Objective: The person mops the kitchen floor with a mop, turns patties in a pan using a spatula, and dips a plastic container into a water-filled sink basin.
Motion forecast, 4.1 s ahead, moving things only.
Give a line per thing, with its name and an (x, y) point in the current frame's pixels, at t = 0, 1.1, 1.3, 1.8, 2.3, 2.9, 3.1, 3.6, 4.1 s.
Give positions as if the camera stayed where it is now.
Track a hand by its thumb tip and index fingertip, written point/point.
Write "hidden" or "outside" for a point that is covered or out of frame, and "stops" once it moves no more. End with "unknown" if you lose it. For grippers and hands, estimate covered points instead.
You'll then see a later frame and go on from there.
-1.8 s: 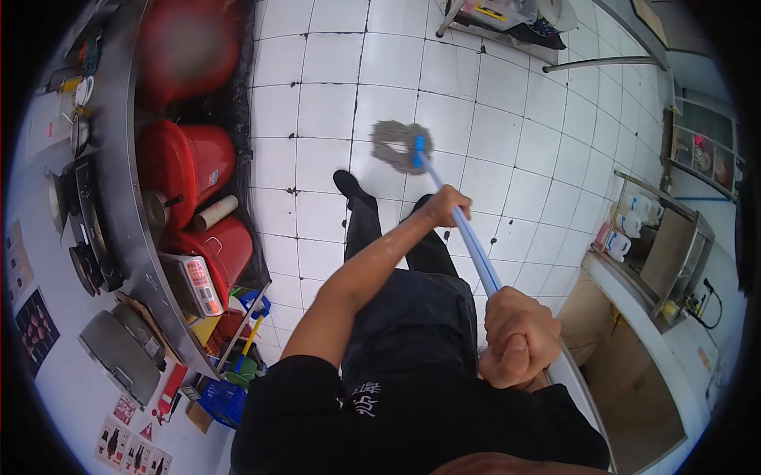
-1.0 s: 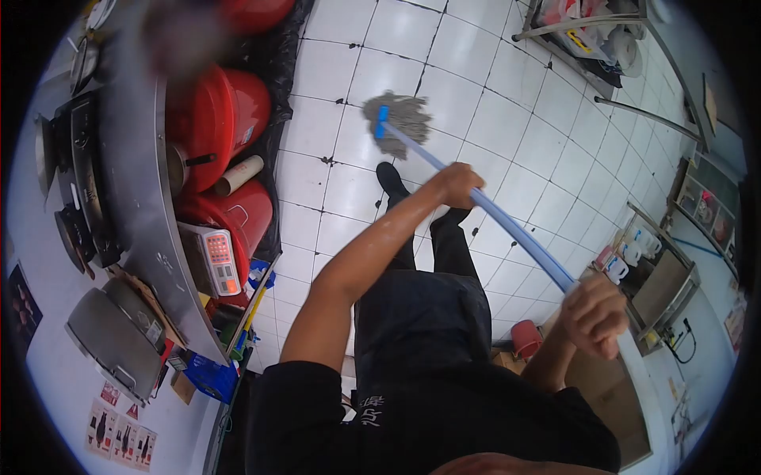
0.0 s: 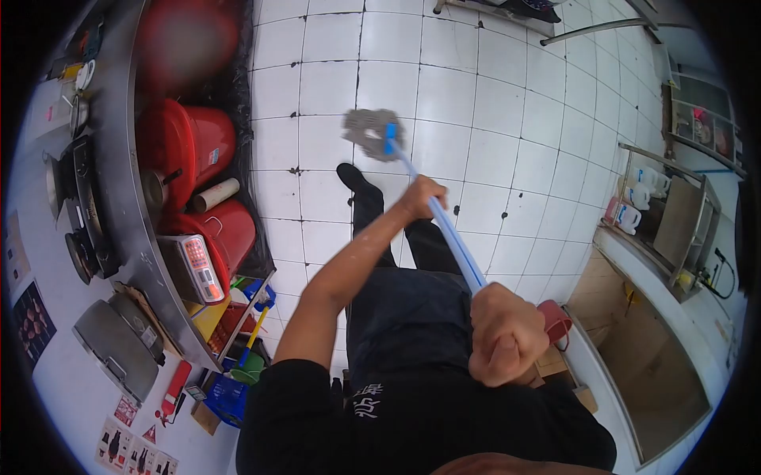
blue-handled string mop: (414, 176) (237, 198) (234, 210) (321, 255) (347, 294) (252, 431) (251, 431) (263, 442) (274, 425)
left hand: (446, 206)/(435, 204) (295, 214)/(291, 213) (278, 224)/(271, 224) (373, 251)/(366, 250) (366, 289)/(360, 294) (243, 423)/(253, 422) (240, 424)/(249, 423) (250, 432)/(258, 433) (280, 444)/(283, 438)
right hand: (499, 331)/(491, 342) (267, 297)/(288, 300) (274, 302)/(287, 305) (363, 384)/(374, 386) outside (276, 351)/(278, 346) (225, 345)/(228, 342) (96, 268)/(97, 260) (89, 282)/(91, 278)

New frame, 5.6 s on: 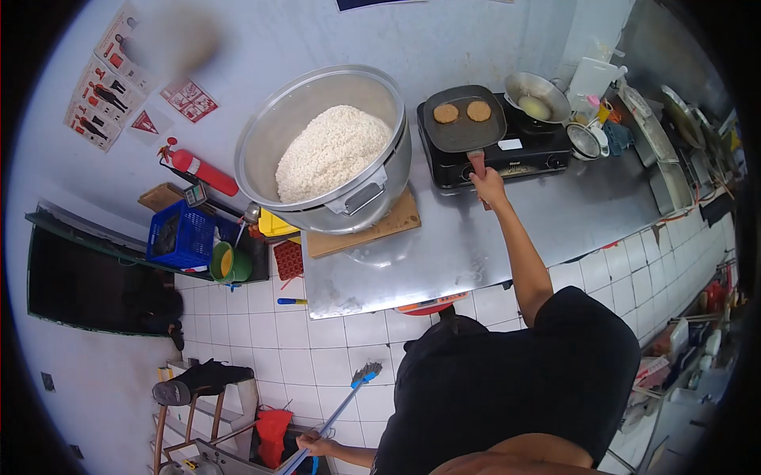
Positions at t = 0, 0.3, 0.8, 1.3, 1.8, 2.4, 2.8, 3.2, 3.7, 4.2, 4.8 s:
blue-handled string mop: (325, 429) (324, 431) (328, 430) (329, 429) (328, 426) (336, 425) (337, 422) (333, 422) (322, 456) outside outside
left hand: (296, 441)/(308, 441) (293, 439)/(302, 436) (300, 436)/(311, 435) (301, 433)/(310, 433) (300, 433)/(311, 434) (308, 432)/(317, 431) (310, 428)/(321, 430) (306, 428)/(316, 430) (315, 438)/(327, 443) outside outside
right hand: (472, 174)/(479, 178) (467, 173)/(472, 180) (462, 165)/(469, 174) (459, 172)/(463, 181) (461, 164)/(466, 172) (469, 163)/(469, 171) (470, 167)/(468, 175) (476, 167)/(473, 174) (489, 206)/(480, 210) (402, 351)/(404, 351) (394, 411)/(397, 408)

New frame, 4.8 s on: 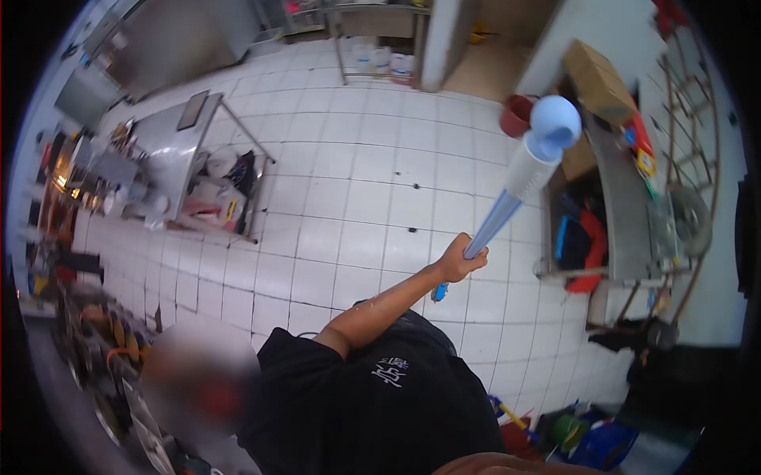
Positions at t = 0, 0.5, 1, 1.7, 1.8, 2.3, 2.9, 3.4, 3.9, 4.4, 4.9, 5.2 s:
blue-handled string mop: (479, 242) (329, 131) (242, 124) (222, 67) (225, 54) (233, 3) outside outside outside outside stops
left hand: (485, 259)/(465, 263) (360, 120)/(356, 135) (255, 103)/(259, 119) (233, 63)/(230, 67) (233, 50)/(232, 54) (224, 0)/(222, 7) outside outside outside outside outside outside
right hand: (481, 376)/(477, 375) (505, 289)/(503, 289) (402, 86)/(399, 91) (380, 156)/(379, 162) (373, 149)/(373, 153) (318, 25)/(318, 27) (305, 9)/(306, 9) outside outside outside outside outside

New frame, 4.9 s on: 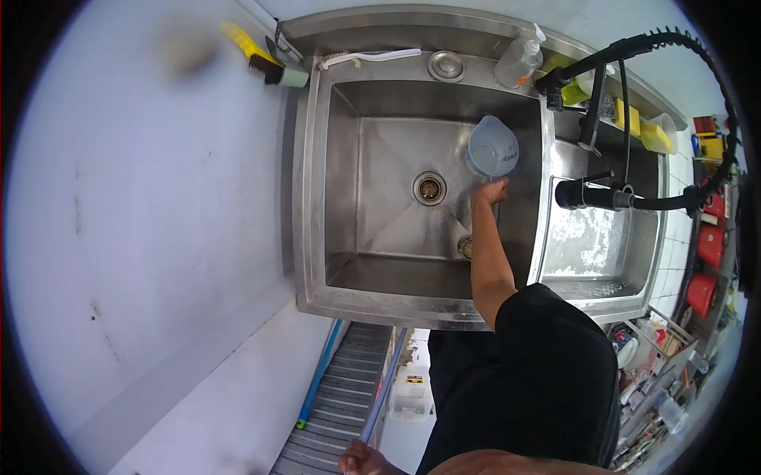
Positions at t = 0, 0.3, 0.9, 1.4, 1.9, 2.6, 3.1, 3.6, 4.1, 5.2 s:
blue-handled string mop: (372, 418) (369, 429) (369, 445) (347, 441) (342, 436) (339, 436) (340, 435) (341, 432) stops
clear plastic measuring jug: (492, 148) (485, 164) (525, 243) (618, 289) (612, 272) (628, 267) (636, 258) (644, 251) (644, 250) (643, 271)
left hand: (352, 454)/(353, 447) (350, 455)/(351, 449) (350, 453)/(354, 456) (330, 447)/(334, 450) (323, 441)/(327, 446) (321, 442)/(326, 446) (321, 441)/(325, 444) (320, 438)/(325, 442) stops
right hand: (506, 174)/(495, 176) (505, 190)/(492, 194) (558, 264)/(545, 275) (641, 311)/(629, 316) (639, 284)/(628, 287) (651, 273)/(636, 276) (660, 262)/(647, 261) (663, 255)/(655, 255) (664, 257)/(656, 255) (655, 270)/(648, 265)

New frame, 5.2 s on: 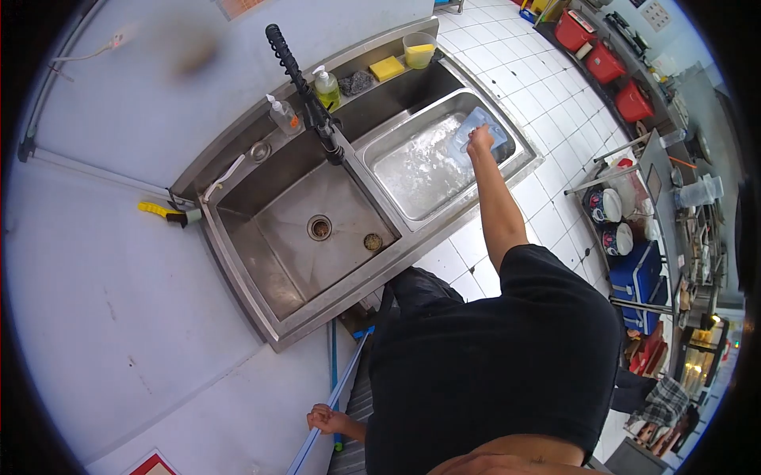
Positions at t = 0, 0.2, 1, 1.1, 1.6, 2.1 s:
right hand: (486, 122)/(476, 126) (486, 120)/(477, 124) (493, 118)/(484, 122) (492, 116)/(483, 121) (504, 129)/(490, 126) (503, 126)/(485, 123)

